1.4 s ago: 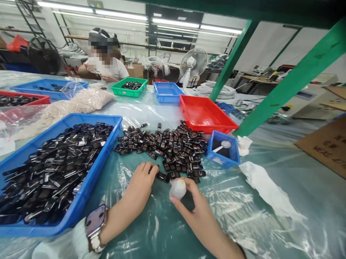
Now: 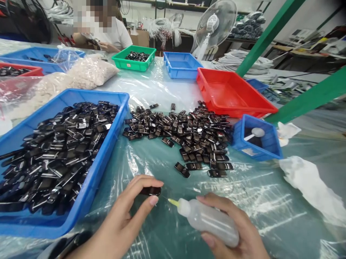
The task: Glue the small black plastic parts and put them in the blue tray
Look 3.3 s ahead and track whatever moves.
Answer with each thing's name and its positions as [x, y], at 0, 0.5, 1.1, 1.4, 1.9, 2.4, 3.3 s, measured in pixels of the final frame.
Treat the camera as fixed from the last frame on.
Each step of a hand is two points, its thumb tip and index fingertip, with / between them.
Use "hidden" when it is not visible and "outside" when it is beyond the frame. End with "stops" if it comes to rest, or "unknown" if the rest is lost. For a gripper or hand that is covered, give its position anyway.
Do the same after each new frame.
small black plastic part: [151, 191] [156, 202] [158, 211] [158, 210] [157, 207] [160, 204] [157, 202]
left hand: [155, 193]/[162, 187] [158, 205]/[170, 199] [161, 216]/[171, 208] [161, 217]/[172, 204] [163, 214]/[168, 200] [153, 204]/[168, 198] [154, 206]/[166, 195]
right hand: [200, 227]/[200, 200] [197, 224]/[196, 200] [203, 237]/[198, 204] [203, 236]/[198, 204] [203, 235]/[199, 204] [203, 228]/[197, 200] [203, 227]/[199, 200]

